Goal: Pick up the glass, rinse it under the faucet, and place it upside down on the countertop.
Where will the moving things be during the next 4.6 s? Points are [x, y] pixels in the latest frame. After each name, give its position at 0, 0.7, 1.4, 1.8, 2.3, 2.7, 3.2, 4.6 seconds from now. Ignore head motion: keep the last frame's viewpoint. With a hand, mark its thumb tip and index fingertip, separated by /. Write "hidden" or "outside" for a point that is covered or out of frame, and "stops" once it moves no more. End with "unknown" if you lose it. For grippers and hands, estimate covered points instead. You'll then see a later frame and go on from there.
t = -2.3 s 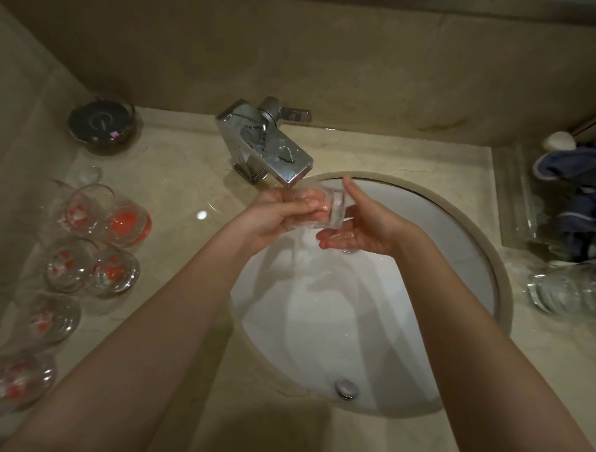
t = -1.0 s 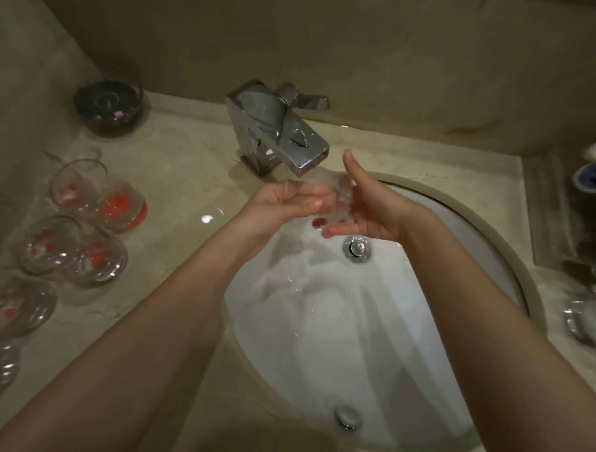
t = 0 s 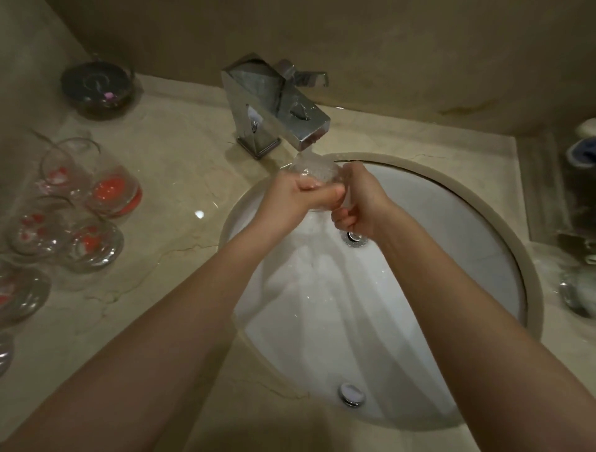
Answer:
clear glass tumbler: [319, 179] [311, 193] [306, 188] [302, 198] [302, 198] [309, 196] [300, 194] [299, 206]
left hand: [337, 189]/[333, 199] [334, 179]/[335, 192] [320, 182]/[318, 192] [321, 172]/[296, 165] [312, 178]/[298, 175] [300, 172]/[296, 166] [298, 169]/[283, 162] [297, 182]/[290, 170]
right hand: [339, 173]/[329, 188] [344, 169]/[330, 187] [330, 176]/[310, 190] [325, 187]/[309, 195] [319, 174]/[309, 194] [329, 171]/[316, 186] [298, 171]/[302, 188] [314, 75]/[332, 60]

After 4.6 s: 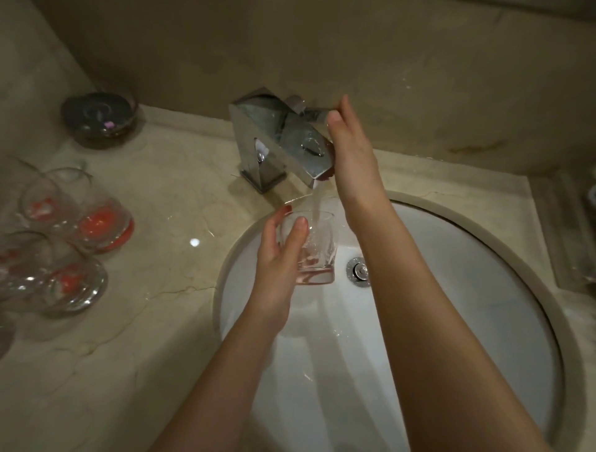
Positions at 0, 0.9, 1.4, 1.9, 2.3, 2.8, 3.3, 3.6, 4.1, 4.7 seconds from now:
clear glass tumbler: [309, 248] [340, 341] [484, 409] outside outside outside outside outside stops
left hand: [306, 220]/[297, 205] [381, 311]/[366, 346] outside/[549, 422] outside outside outside outside [474, 424]/[465, 345] [21, 345]/[44, 280] [13, 302]/[35, 232]
right hand: [327, 110]/[344, 96] [358, 310]/[365, 353] outside/[534, 407] outside outside outside outside [566, 437]/[537, 333] [82, 347]/[76, 244] [39, 301]/[58, 223]

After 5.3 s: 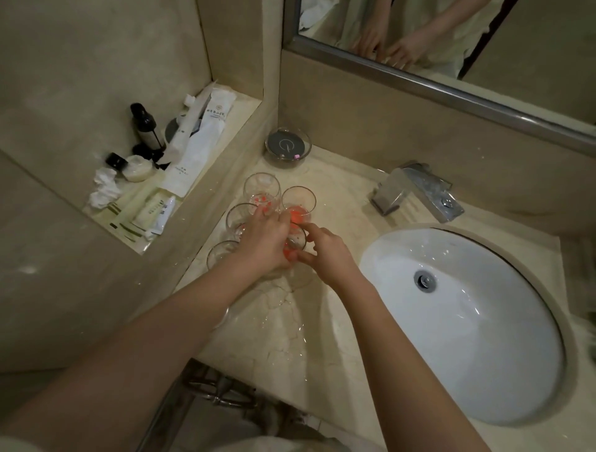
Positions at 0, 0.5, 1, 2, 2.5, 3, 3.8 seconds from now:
clear glass tumbler: [291, 245] [354, 282] [424, 277] [420, 247] [421, 248] [421, 247] [429, 250]
left hand: [296, 250]/[286, 212] [377, 302]/[357, 257] [458, 292]/[421, 251] [446, 251]/[410, 228] [438, 247]/[413, 224] [433, 245]/[414, 226] [442, 247]/[444, 246]
right hand: [288, 252]/[296, 222] [370, 276]/[370, 262] [484, 267]/[481, 261] [442, 181]/[434, 174] [453, 199]/[444, 201] [443, 237]/[421, 248] [453, 231]/[435, 248]

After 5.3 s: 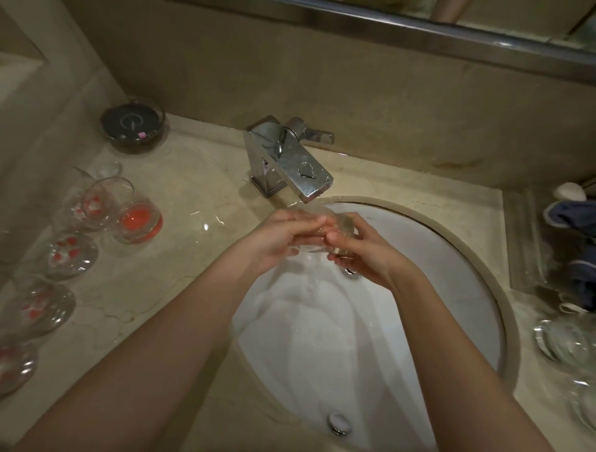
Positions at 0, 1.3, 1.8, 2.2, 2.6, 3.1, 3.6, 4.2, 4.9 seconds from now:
clear glass tumbler: [323, 230] [319, 232] [310, 243] [309, 239] [304, 235] [310, 235] [308, 236] [310, 237] [300, 240]
left hand: [327, 220]/[335, 224] [335, 219]/[311, 208] [317, 211]/[313, 221] [304, 208]/[306, 218] [303, 214]/[300, 217] [310, 220]/[299, 209] [306, 222]/[294, 206] [312, 220]/[309, 220] [316, 220]/[307, 217]
right hand: [324, 237]/[325, 222] [339, 217]/[319, 229] [321, 210]/[302, 236] [315, 211]/[315, 229] [311, 217]/[311, 234] [324, 220]/[298, 235] [309, 223]/[293, 233] [323, 220]/[312, 233] [311, 207]/[304, 221]

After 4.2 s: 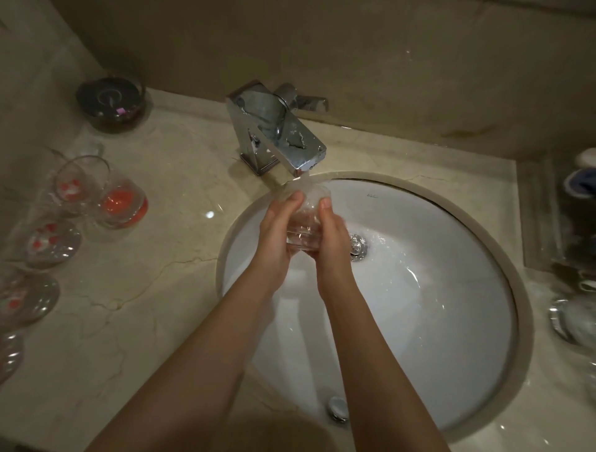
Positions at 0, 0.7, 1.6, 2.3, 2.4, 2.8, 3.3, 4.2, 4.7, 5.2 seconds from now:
clear glass tumbler: [305, 216] [295, 219] [299, 224] [298, 230] [298, 231] [301, 280] [309, 299] outside outside outside
left hand: [306, 197]/[305, 198] [310, 197]/[303, 195] [318, 212]/[297, 197] [311, 212]/[294, 197] [311, 212]/[297, 202] [306, 237]/[318, 278] [339, 279]/[318, 285] outside outside outside
right hand: [318, 198]/[308, 212] [304, 182]/[299, 200] [327, 115]/[345, 108] [314, 119]/[321, 104] [312, 125]/[314, 123] [290, 234]/[297, 255] [317, 282]/[325, 272] outside outside outside

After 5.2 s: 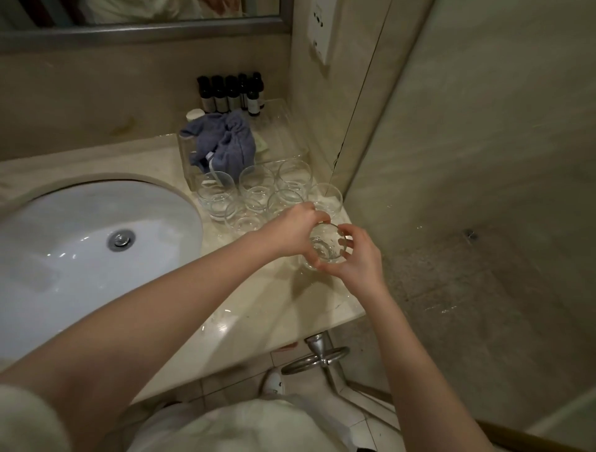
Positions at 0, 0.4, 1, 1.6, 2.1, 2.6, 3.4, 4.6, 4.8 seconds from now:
left hand: [322, 266]/[328, 220] [329, 267]/[328, 220] [292, 254]/[295, 215] outside outside outside outside outside outside
right hand: [313, 263]/[336, 226] [321, 265]/[340, 226] [327, 256]/[321, 212] outside outside outside outside outside outside

